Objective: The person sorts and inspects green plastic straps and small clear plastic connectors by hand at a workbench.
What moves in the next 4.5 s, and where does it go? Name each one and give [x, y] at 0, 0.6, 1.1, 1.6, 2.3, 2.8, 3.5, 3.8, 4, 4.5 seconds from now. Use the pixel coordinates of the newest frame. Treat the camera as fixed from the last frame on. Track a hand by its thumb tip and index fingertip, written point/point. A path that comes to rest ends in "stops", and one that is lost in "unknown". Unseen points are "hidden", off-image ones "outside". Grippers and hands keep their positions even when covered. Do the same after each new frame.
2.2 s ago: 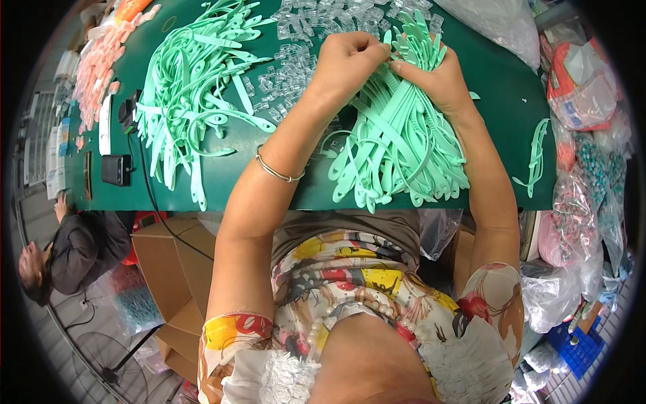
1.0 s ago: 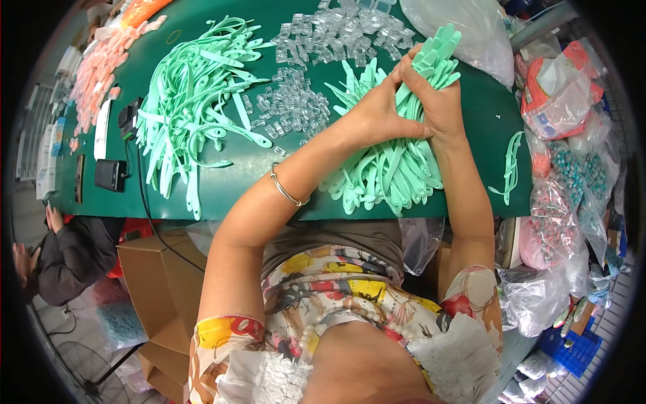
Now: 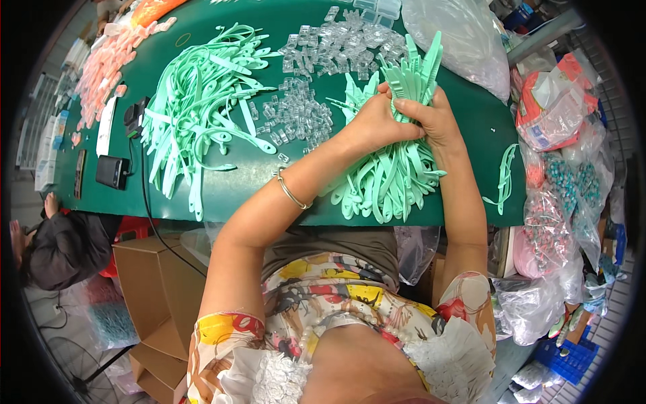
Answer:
bundle of mint green plastic straps: [408, 109] [415, 123] [406, 128] [404, 127] [402, 129] [403, 130] [403, 130] [401, 131] [400, 130] [394, 131]
small clear plastic buckle: hidden hidden hidden [343, 83] [366, 78] [368, 82] [374, 82] [376, 89] hidden hidden
left hand: [421, 131]/[420, 113] [324, 90]/[323, 83] [316, 106]/[320, 101] [338, 86]/[334, 85] [365, 85]/[363, 76] [363, 84]/[369, 75] [370, 81]/[369, 76] [371, 85]/[371, 90] [363, 86]/[352, 90] [375, 88]/[369, 98]
right hand: [399, 102]/[388, 84] [412, 95]/[400, 89] [398, 97]/[396, 101] [396, 98]/[390, 98] [391, 99]/[390, 100] [393, 98]/[390, 99] [392, 98]/[389, 100] [390, 100]/[386, 100] [390, 99]/[384, 93] [381, 106]/[378, 95]

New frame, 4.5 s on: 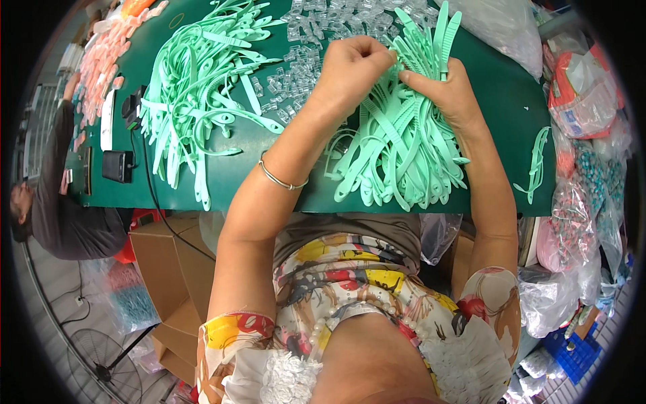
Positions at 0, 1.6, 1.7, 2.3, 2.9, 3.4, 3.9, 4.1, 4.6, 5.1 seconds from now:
small clear plastic buckle: hidden [386, 50] [387, 50] [392, 55] [395, 60] hidden hidden hidden hidden hidden
left hand: [397, 55]/[389, 66] [378, 46]/[376, 41] [379, 46]/[376, 41] [385, 55]/[369, 59] [397, 59]/[387, 70] [348, 53]/[338, 45] [328, 94]/[327, 83] [327, 88]/[327, 78] [328, 88]/[332, 72] [323, 86]/[322, 77]

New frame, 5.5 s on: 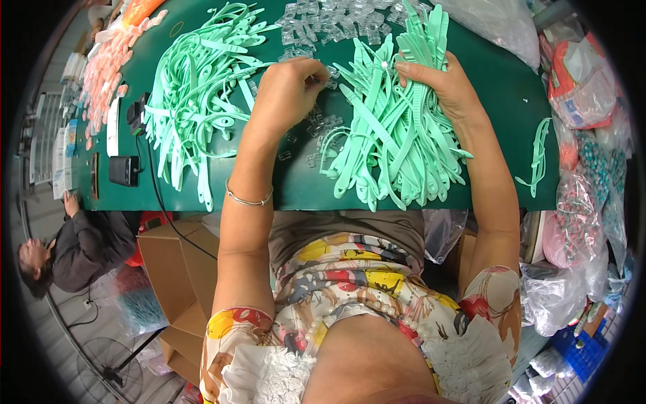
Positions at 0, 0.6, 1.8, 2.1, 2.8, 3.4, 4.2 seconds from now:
small clear plastic buckle: hidden [329, 72] [399, 60] [392, 61] [382, 65] hidden hidden
left hand: [318, 84]/[322, 74] [322, 78]/[323, 65] [384, 72]/[403, 65] [390, 58]/[386, 68] [377, 56]/[377, 75] [327, 63]/[322, 55] [315, 88]/[312, 79]
right hand: [402, 66]/[400, 64] [401, 69]/[397, 64] [400, 73]/[396, 66] [397, 76]/[393, 65] [393, 76]/[388, 61] [402, 65]/[399, 64] [402, 60]/[401, 68]

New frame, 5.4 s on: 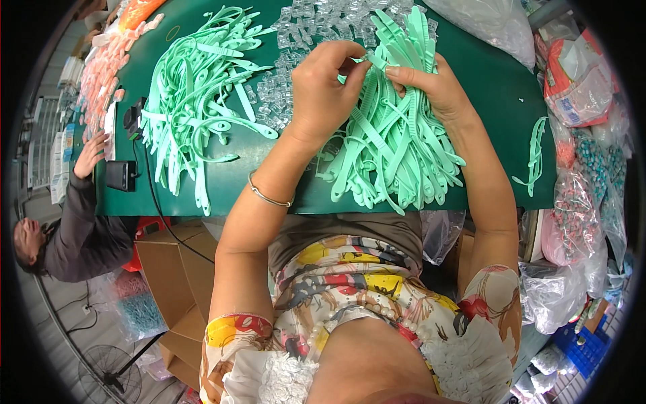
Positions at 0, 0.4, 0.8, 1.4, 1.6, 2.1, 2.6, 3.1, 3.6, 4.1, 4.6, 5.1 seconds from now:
small clear plastic buckle: hidden hidden hidden hidden hidden hidden hidden hidden hidden [335, 56] [365, 65] [376, 69]
left hand: [365, 63]/[359, 51] [364, 55]/[361, 54] [363, 63]/[355, 72] [347, 45]/[349, 56] [355, 57]/[355, 67] [376, 62]/[374, 72] [360, 53]/[356, 59] [321, 78]/[322, 66] [315, 80]/[316, 70] [331, 62]/[328, 58] [363, 66]/[364, 66] [374, 66]/[366, 70]
right hand: [391, 71]/[391, 74] [391, 70]/[392, 72] [388, 69]/[385, 66] [382, 81]/[378, 70] [392, 67]/[389, 62] [383, 78]/[380, 69] [396, 67]/[388, 58] [395, 68]/[393, 56] [391, 70]/[392, 58] [387, 75]/[389, 69] [380, 81]/[382, 70] [378, 85]/[376, 67]

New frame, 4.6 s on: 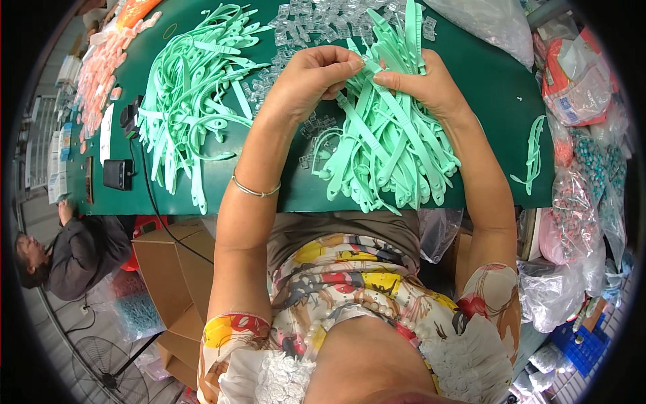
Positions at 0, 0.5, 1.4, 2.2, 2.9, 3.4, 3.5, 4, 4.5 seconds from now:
small clear plastic buckle: hidden hidden hidden [332, 59] [364, 50] hidden hidden hidden hidden
left hand: [361, 63]/[362, 63] [372, 63]/[364, 67] [355, 44]/[353, 54] [326, 63]/[324, 57] [361, 54]/[361, 50] [353, 50]/[349, 67] [369, 61]/[361, 71] [358, 48]/[360, 61] [358, 50]/[355, 60]
right hand: [379, 78]/[380, 68] [376, 82]/[374, 65] [392, 62]/[384, 55] [387, 69]/[385, 57] [379, 74]/[375, 59] [390, 64]/[386, 58] [381, 71]/[380, 60] [379, 75]/[379, 64] [400, 70]/[387, 57]

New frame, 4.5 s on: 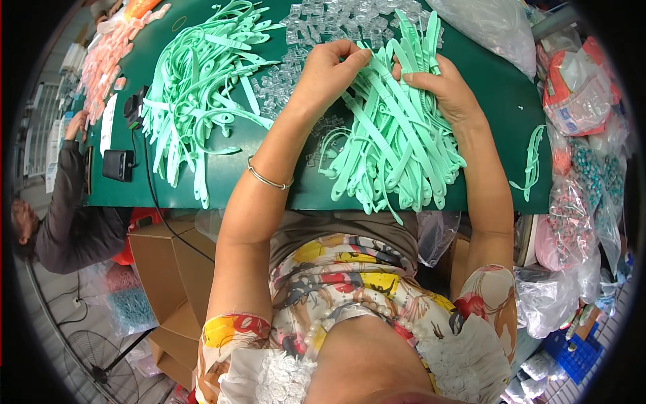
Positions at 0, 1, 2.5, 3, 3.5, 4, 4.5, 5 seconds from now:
left hand: [369, 53]/[365, 63] [331, 100]/[332, 92] [386, 72]/[385, 74] [392, 77]/[388, 79] [392, 78]/[392, 75] [398, 65]/[391, 71] [393, 51]/[391, 59] [370, 43]/[366, 48]
right hand: [409, 75]/[396, 61] [402, 72]/[399, 60] [393, 84]/[399, 58] [398, 88]/[398, 60] [395, 89]/[397, 61] [393, 82]/[394, 62] [396, 73]/[394, 58] [404, 64]/[400, 54]

